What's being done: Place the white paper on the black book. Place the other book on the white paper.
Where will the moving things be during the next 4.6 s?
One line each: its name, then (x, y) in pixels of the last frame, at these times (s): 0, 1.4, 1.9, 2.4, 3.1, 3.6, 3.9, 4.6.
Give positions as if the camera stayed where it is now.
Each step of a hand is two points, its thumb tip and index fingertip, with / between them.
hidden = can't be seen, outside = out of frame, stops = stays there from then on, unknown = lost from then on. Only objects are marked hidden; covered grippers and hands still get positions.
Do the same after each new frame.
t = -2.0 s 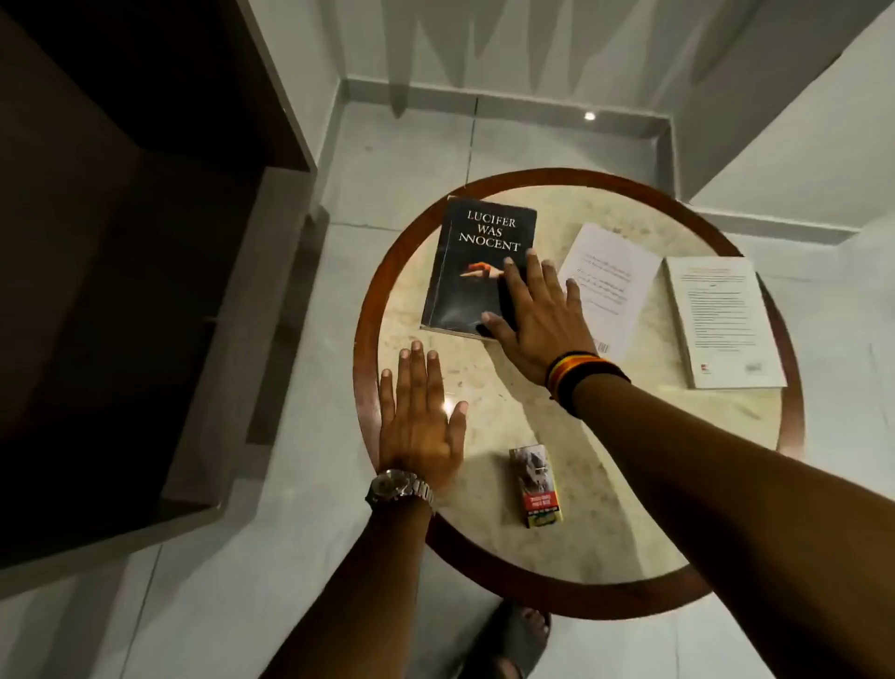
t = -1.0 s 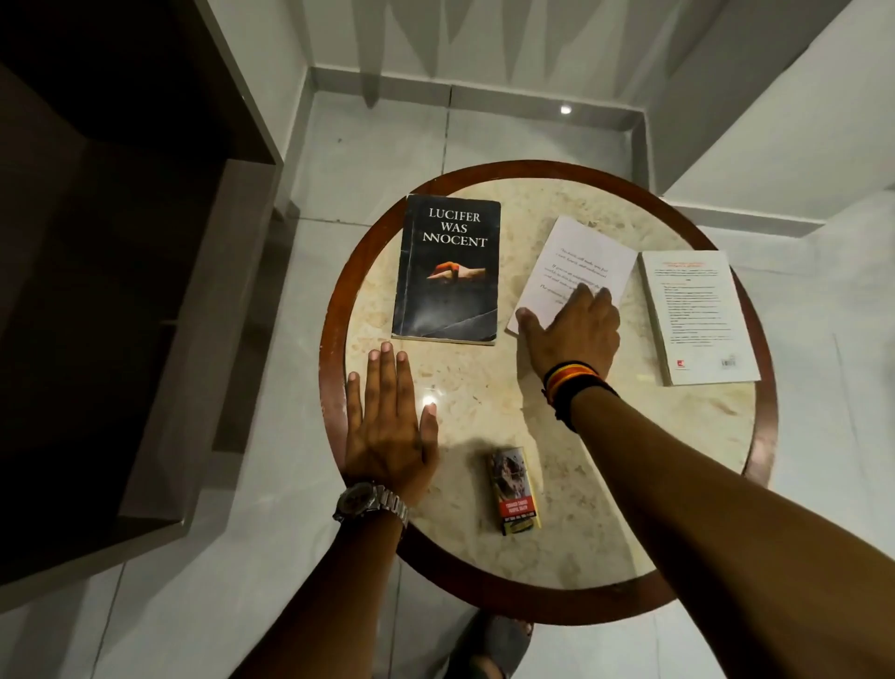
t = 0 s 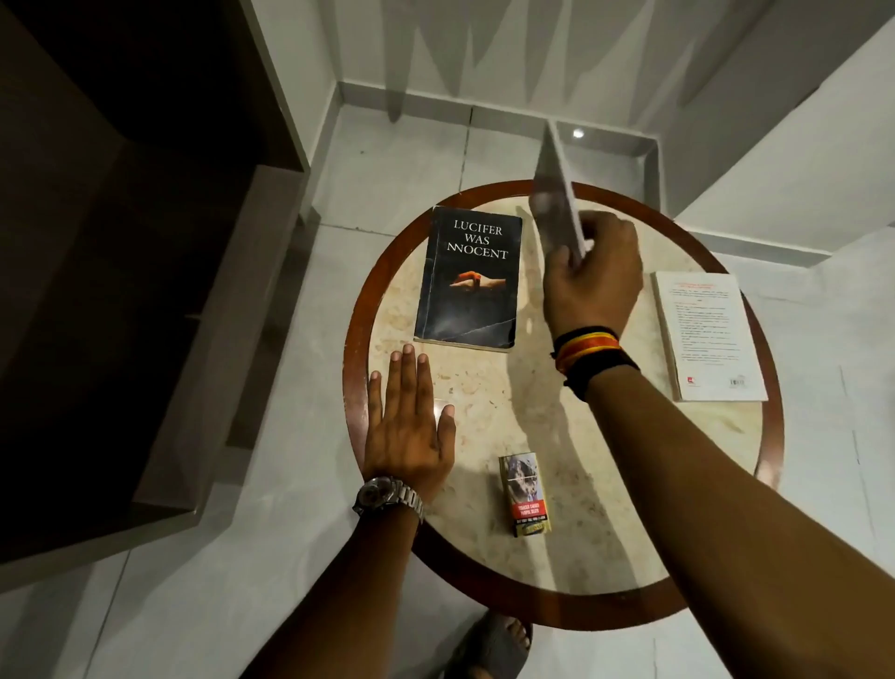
thin pale book 'The Art of Not Overthinking': (557, 199) (469, 271) stops
white book 'Don't Believe Everything You Think': (709, 335) (709, 335) (709, 335) (709, 335) (713, 337) (612, 203) (511, 242) (486, 272)
left hand: (449, 405)/(417, 354) (444, 403)/(422, 356) (446, 401)/(422, 360) (445, 406)/(424, 358) (446, 406)/(423, 355) (444, 406)/(421, 356) (443, 404)/(418, 356) (439, 381)/(414, 338)
right hand: (556, 240)/(578, 218) (481, 304)/(516, 293) (406, 324)/(484, 245) (571, 287)/(650, 274) (686, 346)/(753, 363) (616, 255)/(630, 217) (488, 268)/(498, 217) (539, 271)/(557, 275)

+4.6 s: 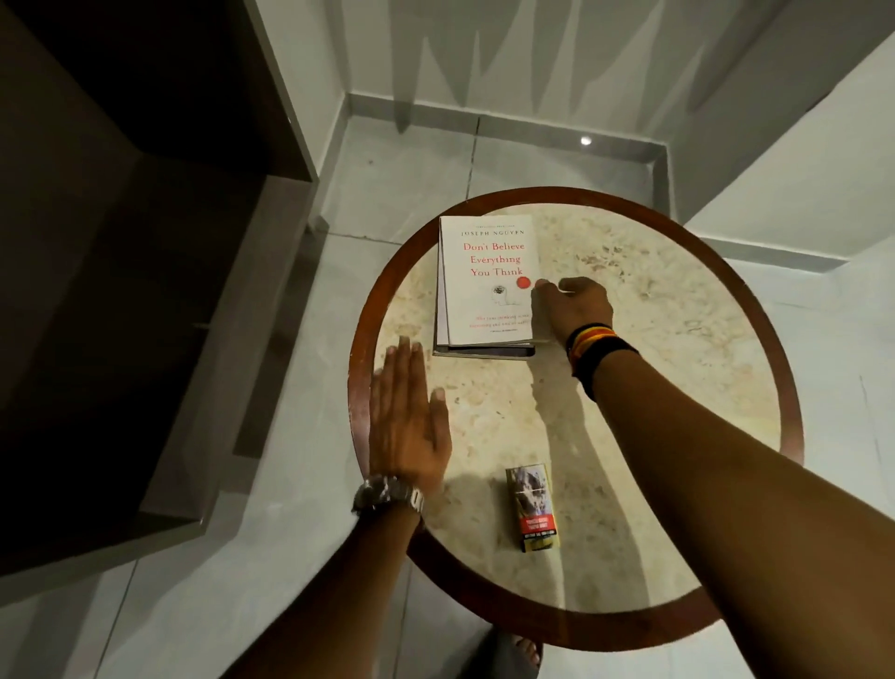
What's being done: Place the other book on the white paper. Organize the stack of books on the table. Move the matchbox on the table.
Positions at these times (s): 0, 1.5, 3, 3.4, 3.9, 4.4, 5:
black book 'Lucifer Was Innocent': (485, 291) (555, 213) (694, 337) stops
thin pale book 'The Art of Not Overthinking': (482, 284) (552, 227) hidden hidden hidden hidden hidden
white book 'Don't Believe Everything You Think': (489, 280) (550, 249) (684, 337) (694, 339) stops
small box with red label (matchbox): (531, 507) (531, 507) (531, 507) (531, 507) (531, 507) (513, 480) (495, 418)
left hand: (442, 391)/(417, 347) (520, 234)/(492, 201) (661, 307)/(643, 318) (615, 311)/(598, 300) (449, 388)/(424, 348) (437, 382)/(416, 340) (439, 383)/(418, 339)
right hand: (543, 278)/(562, 282) (582, 241)/(608, 215) (732, 316)/(743, 340) (733, 313)/(758, 304) (552, 523)/(569, 455) (512, 498)/(540, 491) (477, 439)/(516, 435)

